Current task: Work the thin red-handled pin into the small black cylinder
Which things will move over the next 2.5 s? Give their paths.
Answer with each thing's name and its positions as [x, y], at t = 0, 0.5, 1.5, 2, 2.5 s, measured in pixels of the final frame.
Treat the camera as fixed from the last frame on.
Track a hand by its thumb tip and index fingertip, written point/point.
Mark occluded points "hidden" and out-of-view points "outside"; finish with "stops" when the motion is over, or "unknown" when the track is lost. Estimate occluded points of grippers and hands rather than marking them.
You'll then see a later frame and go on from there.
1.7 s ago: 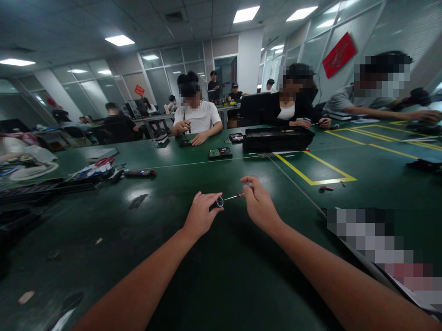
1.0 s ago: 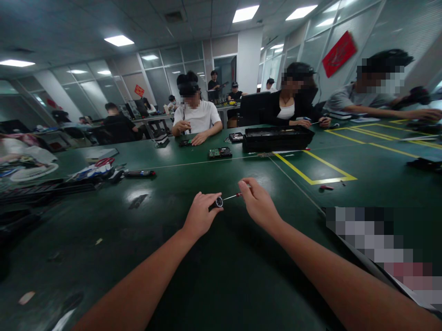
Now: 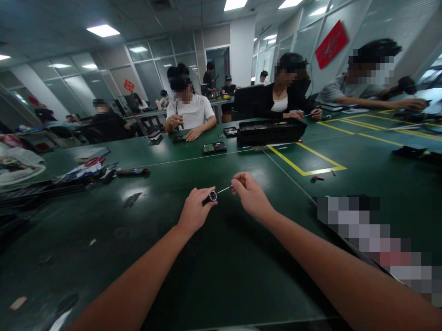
thin red-handled pin: [227, 188] [234, 186] [235, 178] stops
small black cylinder: [210, 198] [212, 198] [221, 201] [220, 201] [207, 189]
small round metal insert: [213, 196] [227, 205] hidden hidden [212, 188]
left hand: [214, 200]/[217, 187] [216, 201]/[218, 188] [227, 206]/[226, 204] [225, 206]/[225, 201] [215, 191]/[215, 187]
right hand: [235, 178]/[234, 180] [245, 171]/[242, 178] [240, 173]/[236, 174] stops

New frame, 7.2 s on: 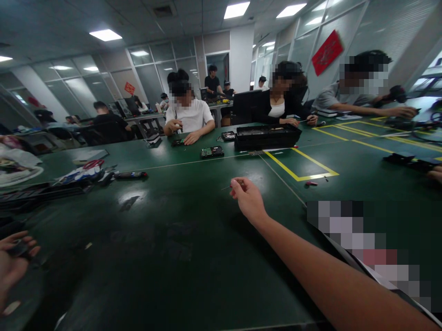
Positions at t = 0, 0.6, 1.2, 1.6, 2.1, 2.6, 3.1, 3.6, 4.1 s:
thin red-handled pin: [229, 188] [231, 188] [224, 193] [218, 195] [218, 194] [218, 196] [219, 198] [222, 197] [221, 193]
small round metal insert: hidden hidden hidden [202, 200] [205, 200] [205, 201] [208, 205] [209, 205] [207, 201]
right hand: [232, 180]/[230, 183] [231, 182]/[229, 178] [220, 190]/[225, 197] [228, 186]/[225, 184] [224, 187]/[224, 191] [224, 189]/[222, 194] [224, 188]/[221, 191] [227, 187]/[223, 185] [230, 181]/[229, 185]

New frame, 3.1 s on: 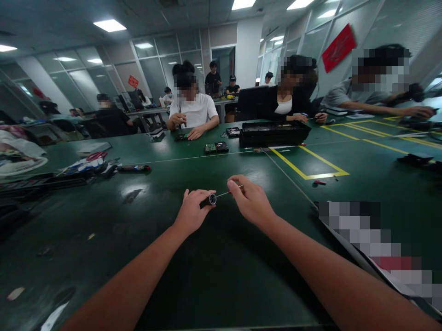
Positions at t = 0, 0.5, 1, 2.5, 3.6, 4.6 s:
thin red-handled pin: [225, 193] [228, 192] [227, 188] [228, 189] [233, 186] [235, 174]
small black cylinder: [209, 200] [210, 201] [209, 197] [210, 198] [208, 197] [222, 199]
small round metal insert: [213, 200] [214, 200] [212, 195] [215, 198] [225, 202] hidden
left hand: [211, 204]/[215, 192] [212, 205]/[217, 193] [213, 201]/[215, 189] [212, 202]/[217, 189] [214, 201]/[214, 188] [227, 203]/[226, 200]
right hand: [231, 183]/[227, 186] [234, 181]/[229, 180] [237, 175]/[235, 180] [234, 178]/[233, 182] [241, 176]/[239, 179] [237, 178]/[234, 174]

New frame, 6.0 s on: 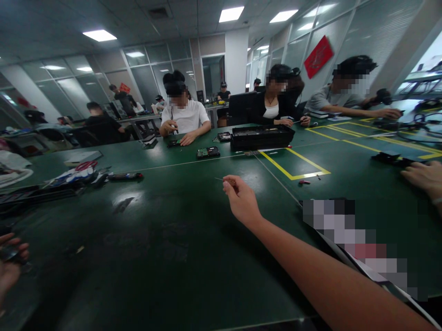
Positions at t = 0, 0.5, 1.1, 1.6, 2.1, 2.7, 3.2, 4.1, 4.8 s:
thin red-handled pin: [223, 179] [224, 184] [229, 180] [223, 178] [230, 198] [219, 193] [219, 194] [217, 198] [215, 197]
small black cylinder: hidden hidden [16, 249] [126, 197] [199, 198] [204, 203] stops
small round metal insert: hidden hidden hidden hidden [199, 198] [207, 202] stops
right hand: [225, 183]/[221, 180] [225, 182]/[223, 181] [229, 177]/[227, 175] [230, 165]/[227, 167] [226, 182]/[231, 191] [228, 184]/[225, 184] [223, 184]/[228, 191] [221, 186]/[235, 204] [219, 191]/[219, 194]

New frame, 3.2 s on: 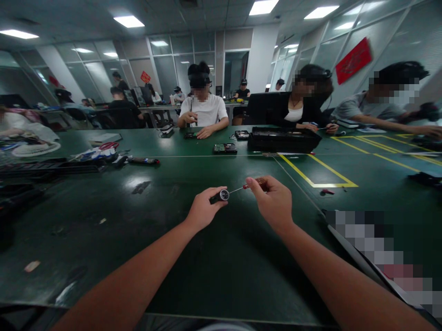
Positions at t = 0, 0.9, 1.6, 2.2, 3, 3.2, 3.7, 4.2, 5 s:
small round metal insert: [224, 195] [224, 195] [221, 195] [223, 196] [223, 196] [226, 196] [225, 196] [229, 204] hidden
right hand: [247, 179]/[250, 188] [245, 181]/[257, 201] [242, 186]/[239, 189] [243, 184]/[239, 189] [243, 184]/[244, 182] [254, 175]/[252, 182] [255, 176]/[251, 181] [257, 175]/[255, 181] [253, 176]/[251, 182]

